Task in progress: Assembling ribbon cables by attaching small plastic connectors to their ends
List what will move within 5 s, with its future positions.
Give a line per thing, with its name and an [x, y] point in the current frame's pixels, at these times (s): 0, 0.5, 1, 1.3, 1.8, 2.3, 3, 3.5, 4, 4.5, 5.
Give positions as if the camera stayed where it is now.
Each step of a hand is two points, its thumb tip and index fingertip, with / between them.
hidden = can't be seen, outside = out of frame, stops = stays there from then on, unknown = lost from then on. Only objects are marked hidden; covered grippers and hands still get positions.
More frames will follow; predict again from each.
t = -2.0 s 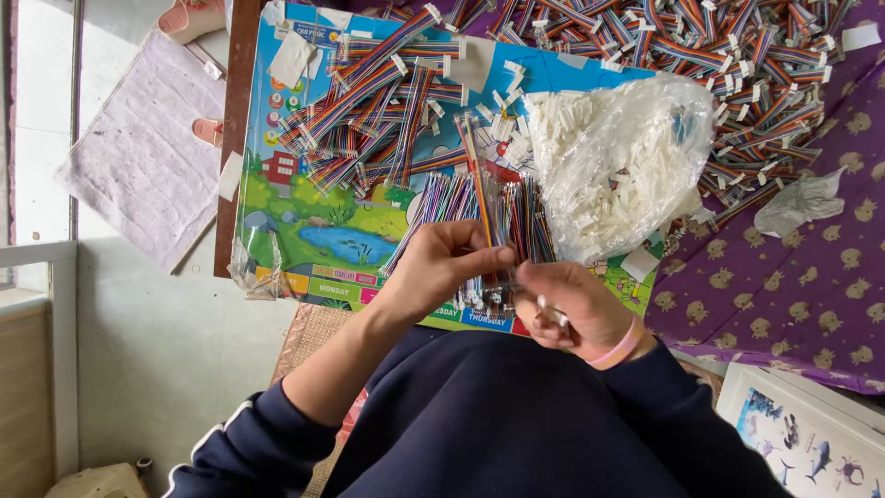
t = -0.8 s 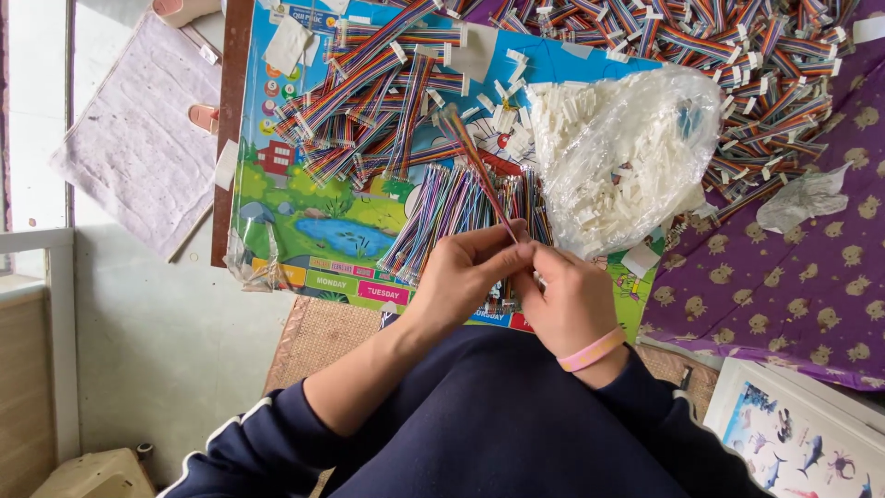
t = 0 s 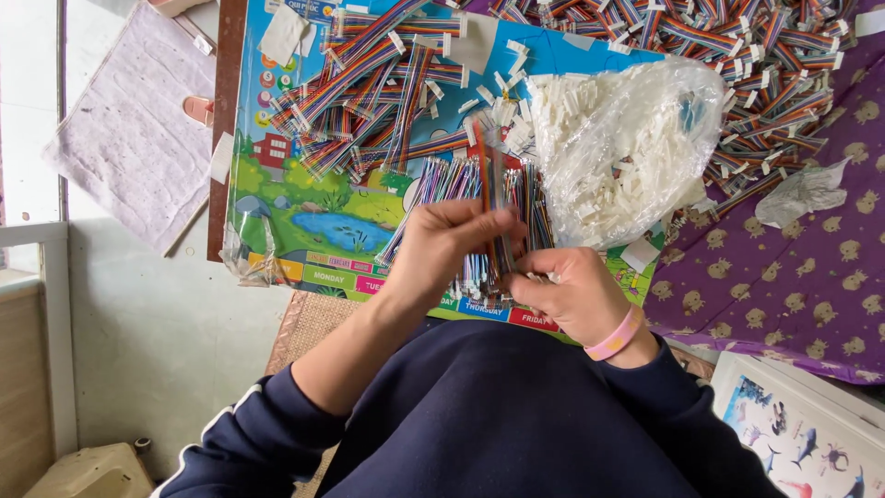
rainbow ribbon cable: [495, 208] [481, 211] [469, 274] [466, 274] [467, 276] [444, 282] stops
handful of white plastic connectors: hidden hidden [566, 266] [564, 251] [568, 283] [582, 288] [577, 289] [577, 289] [575, 291] [567, 255] [558, 259]
left hand: [512, 215]/[516, 229] [471, 126]/[490, 129] [528, 245]/[527, 259] [520, 240]/[519, 253] [521, 275]/[524, 284] [502, 281]/[503, 288] [497, 284]/[499, 284] [498, 284]/[499, 284] [500, 282]/[500, 284] [500, 261]/[496, 277] [499, 269]/[498, 286]
right hand: [501, 279]/[506, 287] [508, 285]/[509, 299] [535, 217]/[517, 224] [547, 193]/[512, 203] [533, 261]/[514, 245] [539, 267]/[523, 252] [532, 267]/[516, 251] [535, 269]/[519, 254] [533, 265]/[518, 253] [523, 251]/[515, 243] [513, 264]/[510, 256]

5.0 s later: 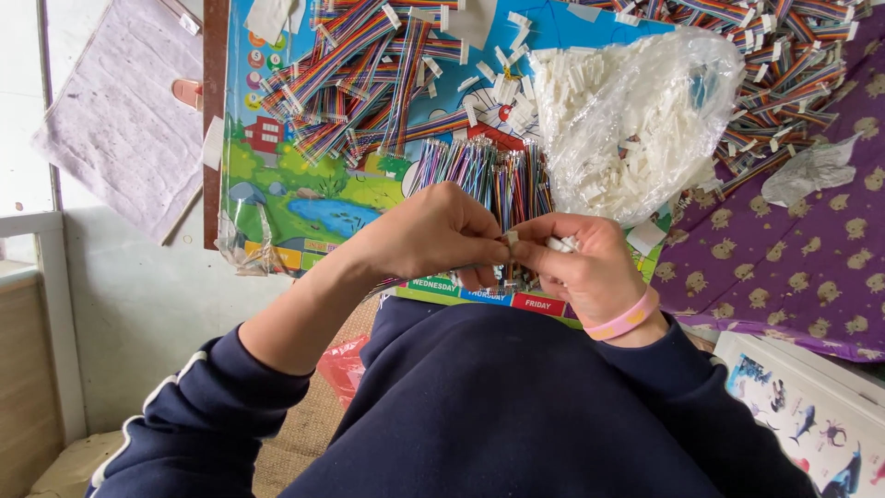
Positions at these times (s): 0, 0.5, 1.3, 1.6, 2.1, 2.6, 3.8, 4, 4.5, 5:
rainbow ribbon cable: [442, 266] [440, 262] [442, 256] [443, 246] [446, 205] [423, 206] [360, 45] stops
rainbow ribbon cable: hidden hidden hidden hidden hidden hidden [481, 171] [507, 178] [470, 198] [480, 266]
small white plastic connector: [512, 241] [517, 243] [517, 235] [516, 229] [535, 215] [510, 197] [424, 70] stops
handful of white plastic connectors: [561, 245] [569, 249] [565, 243] [561, 243] [572, 259] [569, 258] [550, 280] [549, 288] hidden hidden
left hand: [501, 257]/[500, 275] [494, 251]/[497, 266] [495, 243]/[489, 272] [498, 233]/[482, 260] [504, 219]/[487, 219] [485, 193]/[484, 200] [496, 225]/[480, 235] [529, 253]/[539, 263] [447, 115]/[468, 115] [535, 234]/[517, 258]
right hand: [515, 251]/[512, 242] [518, 251]/[514, 242] [514, 244]/[515, 235] [517, 239]/[517, 233] [541, 216]/[533, 212] [533, 209]/[521, 203] [528, 240]/[516, 270] [518, 254]/[522, 271] [497, 283]/[498, 296] [533, 204]/[520, 205]

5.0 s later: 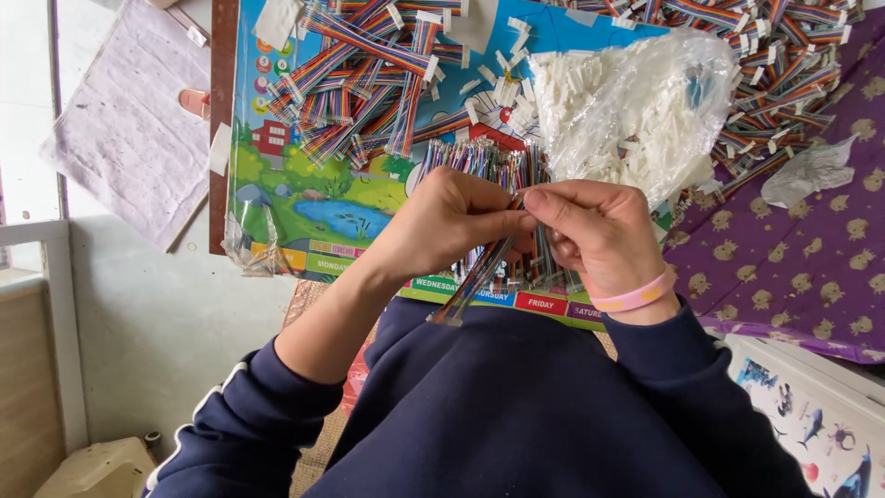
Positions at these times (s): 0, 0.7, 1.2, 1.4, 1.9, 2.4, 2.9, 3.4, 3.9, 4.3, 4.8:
rainbow ribbon cable: [485, 259] [468, 241] [463, 258] [462, 265] [453, 272] [439, 268] [438, 264] [434, 261] [440, 267] [438, 267] [433, 264]
handful of white plastic connectors: hidden [554, 234] [562, 248] [562, 256] [569, 260] [576, 265] [576, 264] [571, 260] [572, 266] [575, 270] [567, 241]
left hand: [539, 224]/[522, 248] [518, 206]/[520, 224] [515, 233]/[515, 249] [514, 248]/[511, 262] [515, 262]/[516, 271] [504, 262]/[503, 273] [500, 262]/[496, 269] [495, 257]/[496, 262] [502, 261]/[503, 268] [505, 270]/[505, 274] [501, 263]/[499, 269]
right hand: [537, 198]/[524, 200] [536, 173]/[517, 184] [535, 213]/[526, 199] [529, 214]/[515, 199] [527, 245]/[506, 239] [535, 239]/[518, 228] [532, 242]/[516, 231] [537, 224]/[522, 215] [534, 238]/[519, 227] [533, 249]/[519, 237] [528, 244]/[515, 235]

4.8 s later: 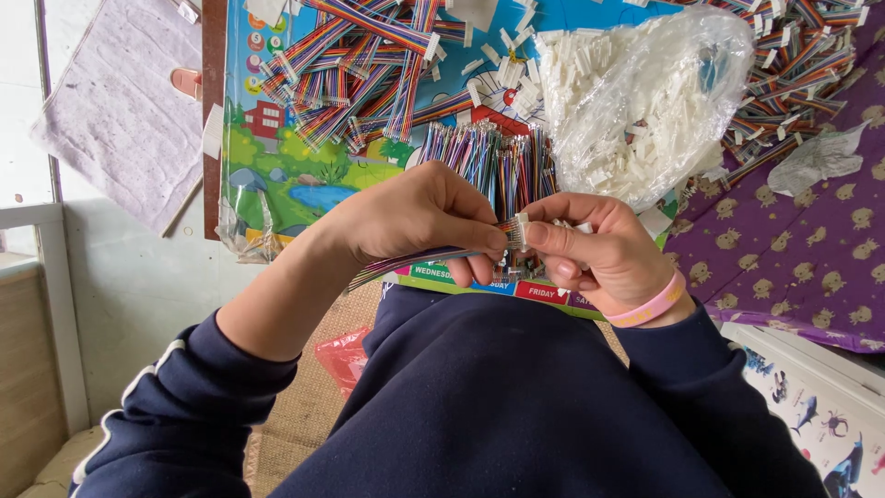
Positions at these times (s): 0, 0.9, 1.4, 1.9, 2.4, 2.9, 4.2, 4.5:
rainbow ribbon cable: [434, 253] [435, 267] [448, 232] [455, 224] [456, 223] [430, 40] [398, 24] [398, 24]
rainbow ribbon cable: hidden hidden hidden hidden hidden hidden [480, 143] [499, 146]
small white plastic connector: [521, 228] [509, 241] [519, 207] [523, 203] [523, 202] hidden hidden hidden
handful of white plastic connectors: [573, 230] [561, 244] [566, 219] [573, 217] [571, 221] [576, 215] [545, 258] hidden
left hand: [505, 253]/[503, 258] [491, 255]/[485, 277] [497, 219]/[485, 246] [500, 222]/[495, 243] [504, 215]/[483, 224] [442, 87]/[430, 37] [497, 210]/[482, 228] [516, 219]/[509, 227]
right hand: [532, 233]/[519, 223] [509, 243]/[509, 235] [520, 214]/[520, 209] [523, 209]/[523, 206] [525, 204]/[523, 203] [582, 151]/[555, 195] [513, 228]/[502, 247] [511, 244]/[504, 239]

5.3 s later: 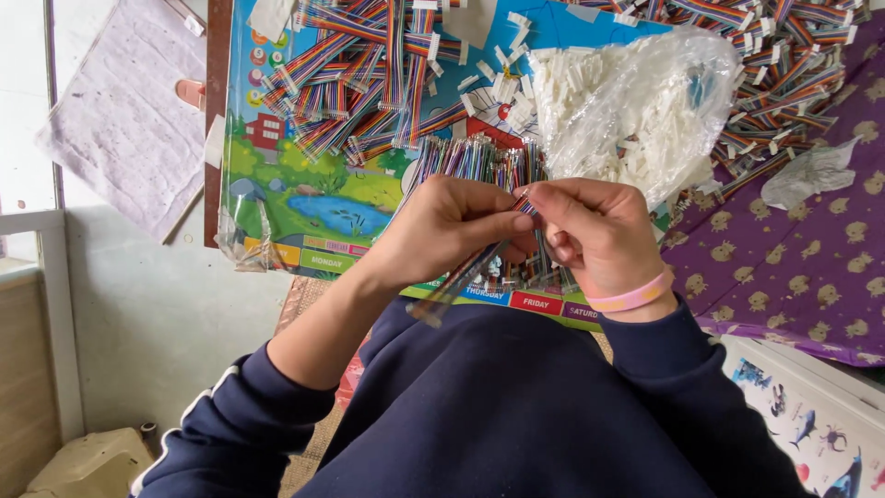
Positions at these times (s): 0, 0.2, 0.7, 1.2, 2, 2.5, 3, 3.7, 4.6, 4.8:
rainbow ribbon cable: [477, 260] [473, 258] [472, 265] [463, 255] [468, 273] [461, 277] [445, 272] [432, 274] stops
small white plastic connector: hidden hidden hidden hidden hidden [528, 212] [525, 223] [521, 241] [520, 249] [516, 249]
handful of white plastic connectors: hidden hidden [558, 246] [555, 246] [560, 230] [557, 246] [572, 262] [578, 267] [570, 244] [566, 246]
left hand: [533, 226]/[532, 241] [527, 221]/[530, 241] [528, 228]/[531, 249] [517, 218]/[516, 233] [519, 249]/[518, 260] [512, 252]/[515, 261] [503, 256]/[505, 260] [502, 269]/[500, 276] [498, 271]/[495, 281] [496, 270]/[491, 281]
right hand: [539, 193]/[527, 199] [537, 198]/[527, 197] [540, 196]/[533, 204] [532, 193]/[528, 214] [567, 203]/[525, 176] [538, 196]/[522, 194] [531, 247]/[525, 233] [534, 248]/[519, 231] [531, 253]/[519, 239] [523, 255]/[513, 242]

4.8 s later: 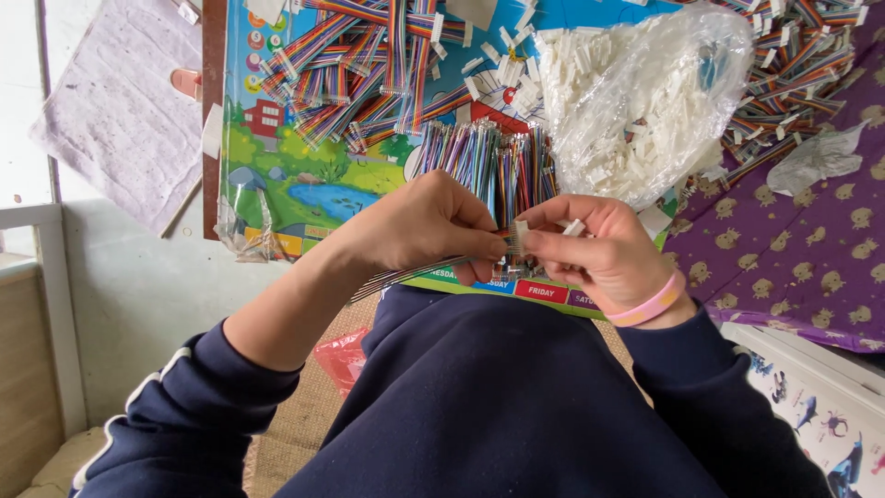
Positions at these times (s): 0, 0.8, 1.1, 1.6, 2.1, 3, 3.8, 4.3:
rainbow ribbon cable: [434, 261] [440, 248] [445, 238] [409, 5] [412, 40] stops
rainbow ribbon cable: hidden hidden hidden hidden [486, 191] [517, 149] [489, 252] [486, 254]
small white plastic connector: [521, 234] [517, 228] [517, 216] hidden hidden hidden hidden hidden
handful of white plastic connectors: [573, 230] [560, 233] [559, 227] [595, 230] [555, 268] hidden hidden [575, 243]
left hand: [502, 255]/[496, 266] [503, 243]/[493, 265] [498, 224]/[473, 242] [438, 92]/[440, 114] [483, 209]/[478, 230] [531, 239]/[531, 259] [553, 218]/[546, 233] [536, 214]/[538, 233]
right hand: [528, 239]/[518, 226] [515, 241]/[518, 230] [515, 226]/[518, 217] [582, 177]/[555, 163] [524, 230]/[510, 236] [520, 250]/[524, 258] [550, 187]/[541, 191] [544, 183]/[536, 193]

